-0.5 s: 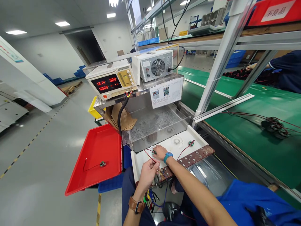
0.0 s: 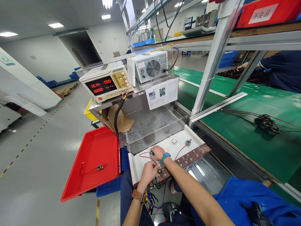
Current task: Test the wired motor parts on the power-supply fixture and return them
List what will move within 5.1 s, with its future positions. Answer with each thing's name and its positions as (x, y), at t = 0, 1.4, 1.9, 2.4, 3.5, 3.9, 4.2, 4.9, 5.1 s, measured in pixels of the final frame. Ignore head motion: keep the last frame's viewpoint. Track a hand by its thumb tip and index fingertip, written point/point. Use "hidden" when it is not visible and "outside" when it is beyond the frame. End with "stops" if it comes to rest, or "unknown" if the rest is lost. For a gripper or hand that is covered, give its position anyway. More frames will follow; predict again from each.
small motor with red-black wire: (152, 153) (151, 154) (178, 132) (269, 132) hidden hidden hidden hidden hidden
small motor with red-black wire: (188, 143) (188, 143) (188, 143) (188, 143) (153, 150) (151, 153) stops
right hand: (151, 156)/(152, 153) (151, 156)/(151, 154) (173, 130)/(175, 129) (263, 129)/(269, 130) (153, 153)/(151, 150) (152, 155)/(151, 153) stops

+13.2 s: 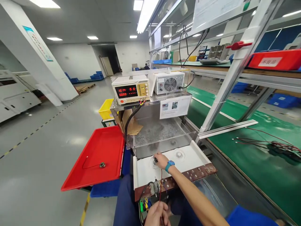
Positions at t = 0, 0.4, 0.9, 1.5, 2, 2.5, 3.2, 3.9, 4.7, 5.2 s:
small motor with red-black wire: (156, 159) (155, 161) (156, 161) (157, 160) (157, 160) (156, 160) (156, 157) (287, 164) hidden hidden
left hand: (162, 198)/(167, 208) (174, 207)/(178, 217) (159, 169)/(160, 172) (163, 172)/(162, 177) (162, 173)/(161, 178) (162, 174)/(161, 179) (162, 170)/(160, 175) unknown
right hand: (158, 162)/(154, 159) (158, 164)/(151, 161) (155, 165)/(154, 159) (155, 163)/(155, 160) (155, 163)/(155, 159) (155, 164)/(155, 160) (155, 160)/(155, 158) (284, 158)/(291, 163) outside outside

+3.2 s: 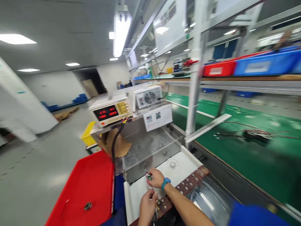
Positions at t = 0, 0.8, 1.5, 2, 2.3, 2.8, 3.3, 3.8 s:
small motor with red-black wire: (150, 177) (263, 149) hidden hidden hidden hidden hidden hidden
small motor with red-black wire: hidden hidden hidden outside (176, 188) (149, 180) stops
right hand: (149, 181)/(149, 177) (259, 144)/(266, 148) outside outside/(294, 215) (173, 196)/(167, 187) (147, 185)/(149, 179) stops

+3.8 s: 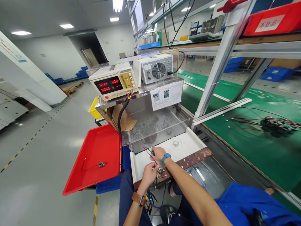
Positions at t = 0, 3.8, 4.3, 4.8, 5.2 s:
small motor with red-black wire: hidden outside (151, 154) (149, 155) (152, 154)
left hand: (159, 165)/(160, 170) (179, 159)/(177, 157) (159, 176)/(164, 179) (155, 181)/(161, 186) (165, 192)/(169, 198)
right hand: (151, 156)/(153, 151) (295, 174)/(292, 169) (148, 149)/(154, 154) unknown

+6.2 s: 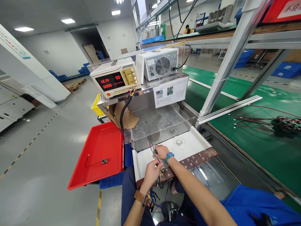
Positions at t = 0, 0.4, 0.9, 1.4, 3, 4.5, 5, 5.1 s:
small motor with red-black wire: (155, 152) (155, 151) (155, 152) (155, 153) (289, 136) hidden hidden hidden
small motor with red-black wire: hidden hidden hidden hidden hidden outside (170, 156) (157, 154)
right hand: (154, 154)/(155, 150) (154, 155)/(156, 150) (154, 155)/(156, 149) (154, 155)/(155, 150) (281, 133)/(289, 135) outside (172, 160)/(164, 152) (159, 157)/(153, 152)

